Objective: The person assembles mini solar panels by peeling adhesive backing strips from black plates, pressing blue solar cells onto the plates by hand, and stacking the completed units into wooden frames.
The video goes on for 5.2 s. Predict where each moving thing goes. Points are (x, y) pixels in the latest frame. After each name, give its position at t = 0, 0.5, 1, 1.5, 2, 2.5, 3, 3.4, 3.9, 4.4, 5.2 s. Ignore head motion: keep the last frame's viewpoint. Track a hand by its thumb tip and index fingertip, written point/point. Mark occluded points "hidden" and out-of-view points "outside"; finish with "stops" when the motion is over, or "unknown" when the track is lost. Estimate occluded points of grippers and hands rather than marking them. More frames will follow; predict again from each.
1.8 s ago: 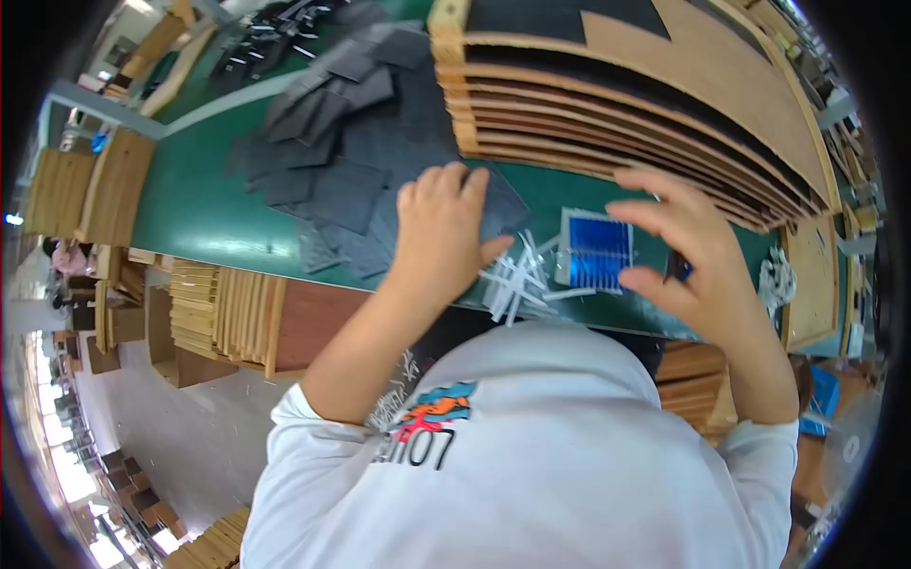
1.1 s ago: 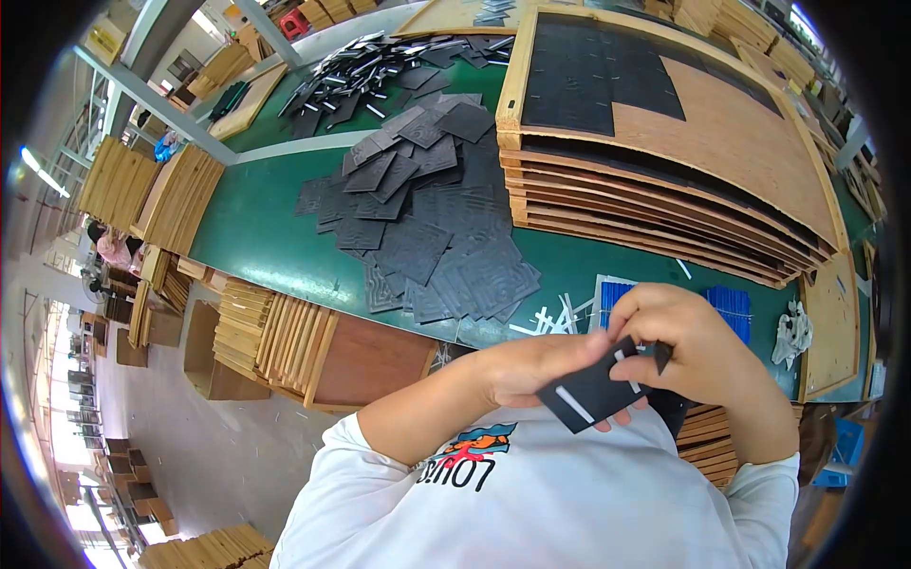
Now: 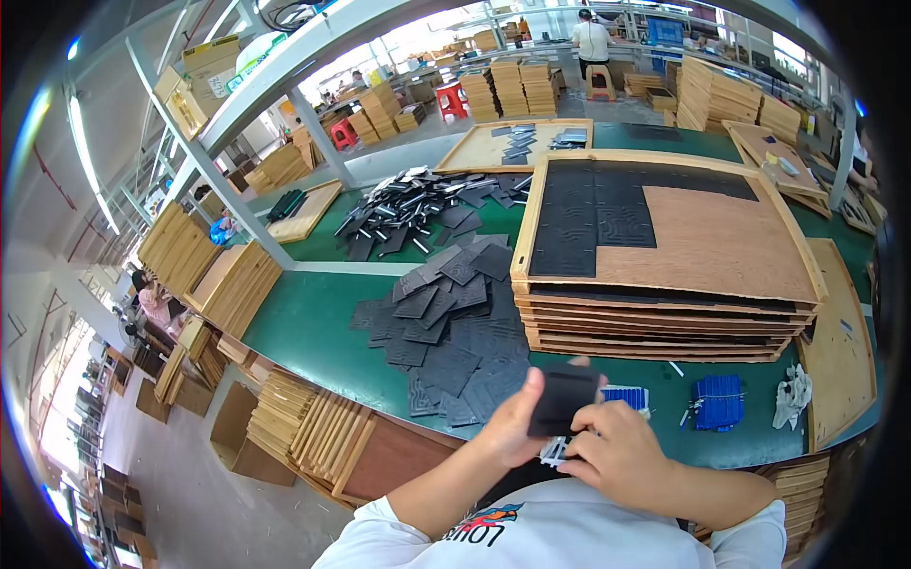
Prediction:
black backing plate: (564, 401) (574, 420) (533, 391) (553, 403) (550, 402) (585, 411) (591, 411) stops
blue striped solar cell: (625, 401) (625, 401) (625, 401) (619, 414) (623, 409) (599, 410) (592, 410) (593, 412) (593, 413) (590, 413) (597, 413)
small flat black tool: hidden hidden (666, 464) (643, 430) (650, 434) (636, 436) (633, 435) (635, 434) (635, 434) (643, 419) (669, 410)
left hand: (528, 367)/(583, 363) (521, 396)/(571, 372) (480, 365)/(520, 351) (510, 373)/(546, 364) (512, 374)/(543, 368) (547, 373)/(587, 375) (542, 372)/(587, 374) (539, 372)/(586, 373) (537, 373)/(586, 373) (546, 380)/(583, 373) (574, 408)/(586, 373)
right hand: (564, 481)/(571, 461) (605, 455)/(601, 472) (643, 463)/(647, 457) (624, 441)/(626, 394) (628, 439)/(627, 391) (602, 443)/(604, 386) (599, 442)/(601, 381) (601, 443)/(601, 380) (601, 446)/(601, 380) (606, 444)/(618, 367) (638, 406)/(631, 409)

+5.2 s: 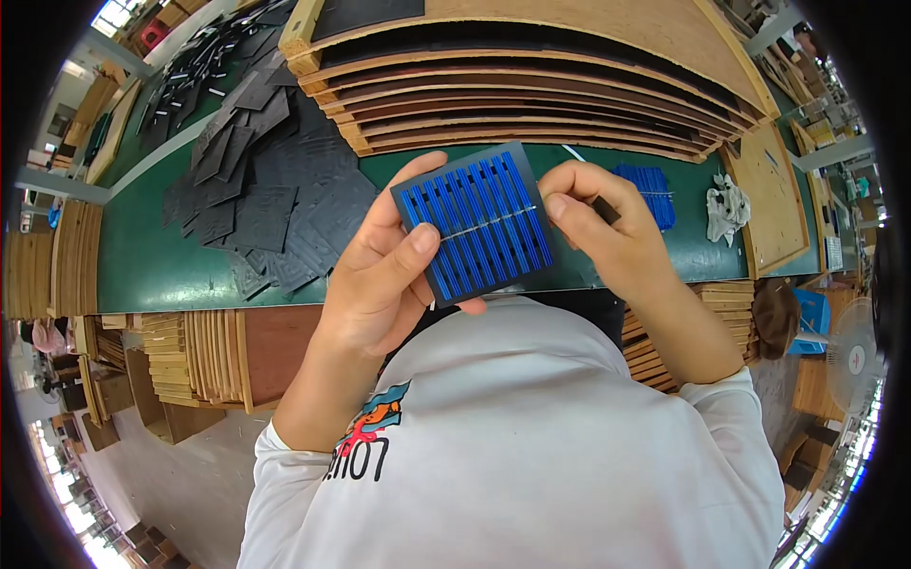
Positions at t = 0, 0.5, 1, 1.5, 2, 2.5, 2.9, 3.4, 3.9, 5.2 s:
black backing plate: (474, 223) (446, 193) (448, 187) (448, 180) (484, 189) (511, 206) (484, 225) (465, 227) outside outside
blue striped solar cell: (475, 225) (450, 195) (454, 191) (455, 183) (475, 191) (513, 212) (482, 231) hidden hidden hidden
small flat black tool: (605, 211) (566, 244) (563, 225) (562, 221) (592, 202) (625, 182) (606, 234) hidden hidden hidden
left hand: (426, 225)/(439, 161) (406, 217)/(397, 144) (425, 224)/(398, 140) (426, 210)/(398, 134) (443, 212)/(433, 126) (475, 234)/(471, 137) (425, 242)/(414, 244) (410, 301)/(383, 147) (371, 236)/(354, 166) (228, 287)/(417, 134)
right hand: (548, 205)/(535, 210) (504, 247)/(487, 244) (505, 236)/(498, 239) (504, 228)/(502, 236) (491, 175)/(502, 58) (559, 196)/(576, 207) (531, 246)/(577, 242) (549, 282)/(485, 180) (529, 7)/outside (486, 268)/(488, 281)

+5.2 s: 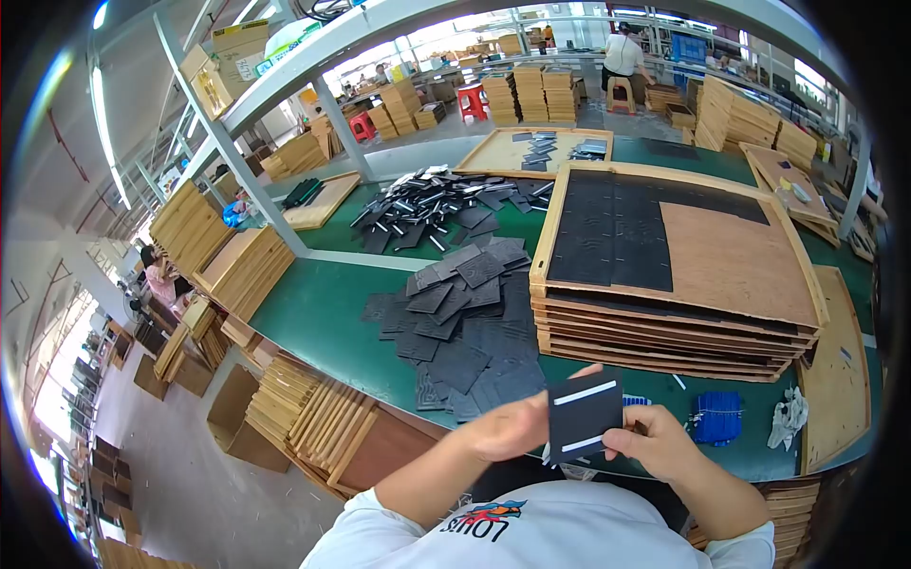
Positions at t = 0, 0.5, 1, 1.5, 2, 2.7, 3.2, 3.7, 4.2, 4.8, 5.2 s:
black backing plate: (585, 415) (598, 424) (572, 375) (580, 405) (554, 397) (589, 413) (589, 412) (597, 413) stops
blue striped solar cell: (633, 404) (633, 404) (633, 404) (633, 404) (622, 420) (602, 416) stops
small flat black tool: hidden hidden hidden (642, 438) (644, 436) (645, 446) (639, 439) (637, 440) (639, 440) (661, 427) (672, 412)
left hand: (527, 403)/(593, 366) (568, 385)/(628, 398) (536, 350)/(578, 333) (535, 368)/(567, 355) (515, 371)/(545, 360) (553, 373)/(583, 374) (558, 375)/(590, 377) (559, 376)/(593, 378) (557, 379)/(593, 380) (578, 411)/(590, 378) (583, 415)/(591, 378)
right hand: (603, 437)/(601, 446) (615, 411)/(627, 394) (581, 471)/(586, 447) (608, 440)/(607, 457) (624, 448)/(628, 402) (610, 449)/(615, 397) (606, 440)/(611, 390) (605, 442)/(610, 389) (603, 447)/(610, 384) (618, 438)/(638, 371) (639, 407)/(631, 406)

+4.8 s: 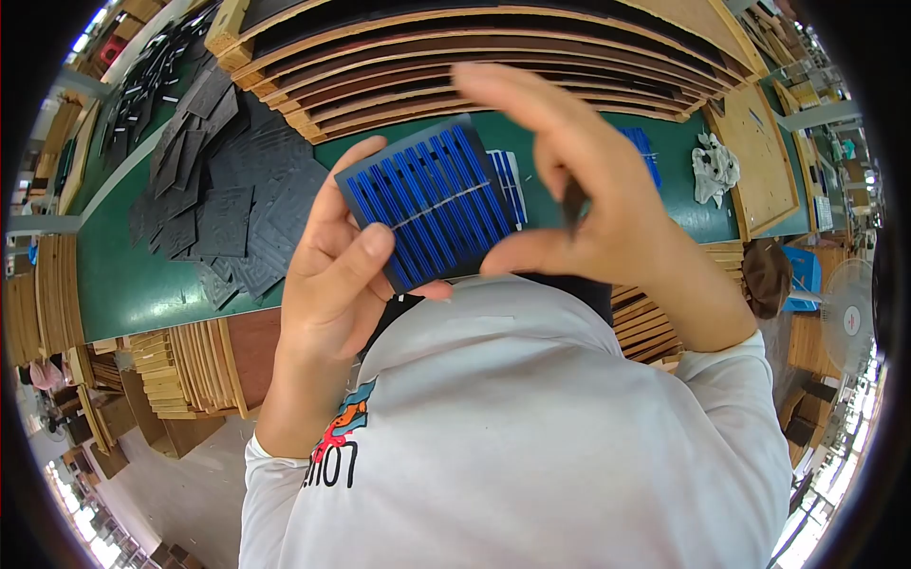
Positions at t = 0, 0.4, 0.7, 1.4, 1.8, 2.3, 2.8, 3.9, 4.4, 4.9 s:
black backing plate: (424, 203) (430, 204) (420, 197) (389, 172) (392, 169) (405, 183) (434, 204) outside stops
blue striped solar cell: (427, 208) (433, 206) (424, 200) (391, 175) (394, 173) (408, 186) (443, 207) hidden hidden hidden
small flat black tool: (574, 202) (580, 164) (577, 166) (514, 204) (518, 204) (546, 116) (586, 192) hidden hidden hidden
left hand: (366, 221)/(379, 144) (382, 224)/(379, 142) (366, 221)/(363, 139) (357, 221)/(322, 136) (366, 216)/(331, 134) (374, 210)/(344, 132) (367, 215)/(352, 198) (216, 166)/(210, 94) unknown
right hand: (481, 243)/(472, 89) (503, 167)/(485, 169) (493, 156)/(474, 162) (444, 222)/(463, 237) (446, 220)/(475, 240) (459, 161)/(475, 92) (542, 223)/(555, 207) outside unknown

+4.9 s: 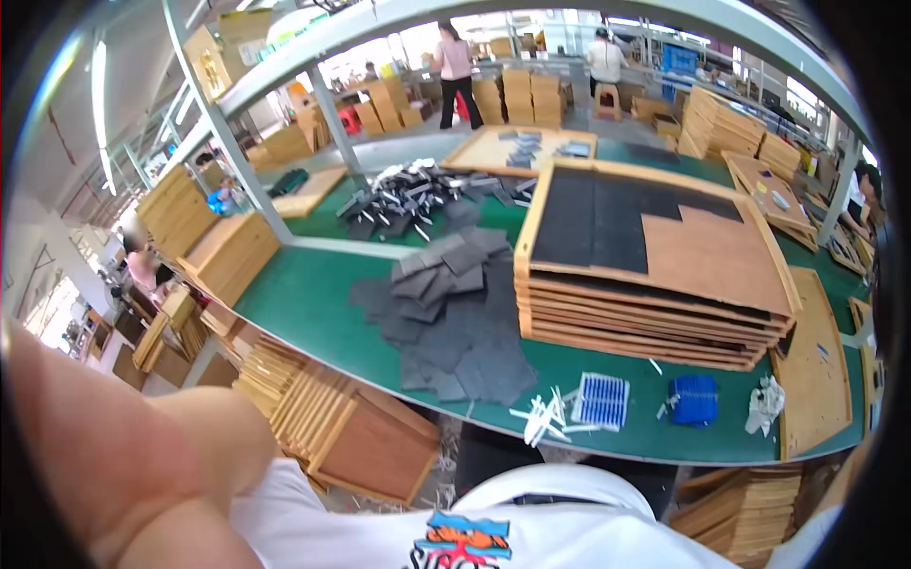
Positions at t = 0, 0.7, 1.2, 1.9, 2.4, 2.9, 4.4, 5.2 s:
black backing plate: hidden hidden hidden (467, 273) (508, 296) (596, 429) (544, 361) (569, 401)
small flat black tool: hidden hidden hidden (657, 358) (645, 381) (632, 402) hidden (623, 433)
white adhesive backing strip: hidden hidden hidden hidden (525, 282) (598, 411) hidden hidden
white adhesive backing strip: hidden hidden hidden hidden (496, 311) (582, 445) hidden hidden
left hand: (152, 365)/(84, 208) (263, 287)/(243, 205) (457, 264)/(446, 237) (477, 273)/(465, 250) (492, 317)/(503, 254) (583, 390)/(618, 424) (503, 322)/(555, 317) (529, 372)/(556, 362)

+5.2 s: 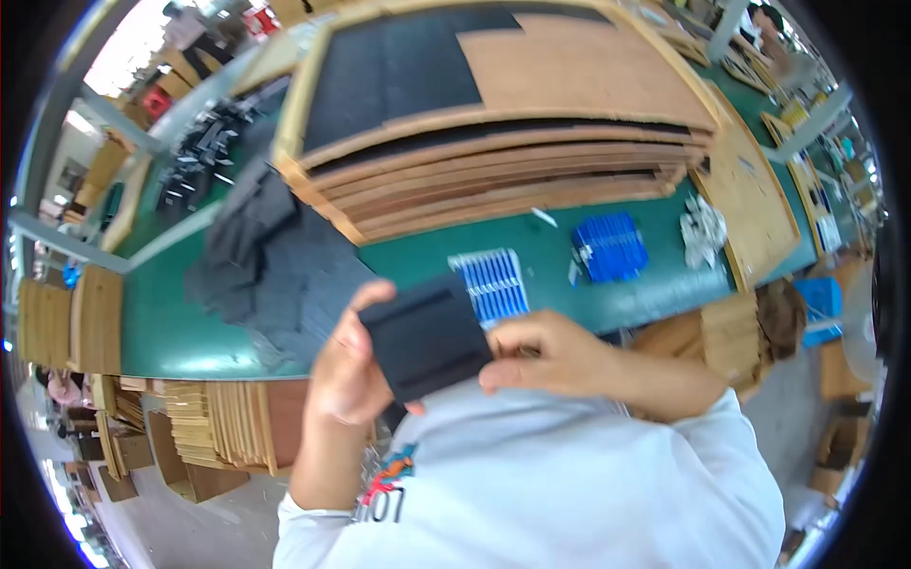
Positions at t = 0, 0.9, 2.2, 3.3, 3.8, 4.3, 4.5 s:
black backing plate: (426, 339) (383, 300) (439, 305) (446, 302) stops
blue striped solar cell: (492, 287) (487, 286) (448, 305) stops
small flat black tool: (528, 351) (534, 305) (522, 333) (516, 327) (553, 281) (558, 279) (550, 277)
left hand: (342, 328)/(385, 284) (314, 291)/(353, 263) (353, 276)/(420, 259) (352, 281)/(419, 259) (411, 323)/(412, 262) (425, 327)/(420, 262) (425, 329)/(414, 258)
right hand: (480, 383)/(493, 386) (508, 323)/(484, 262) (478, 346)/(441, 275) (470, 357)/(432, 262) (499, 299)/(482, 277) (506, 286)/(502, 301) (500, 296)/(488, 249)

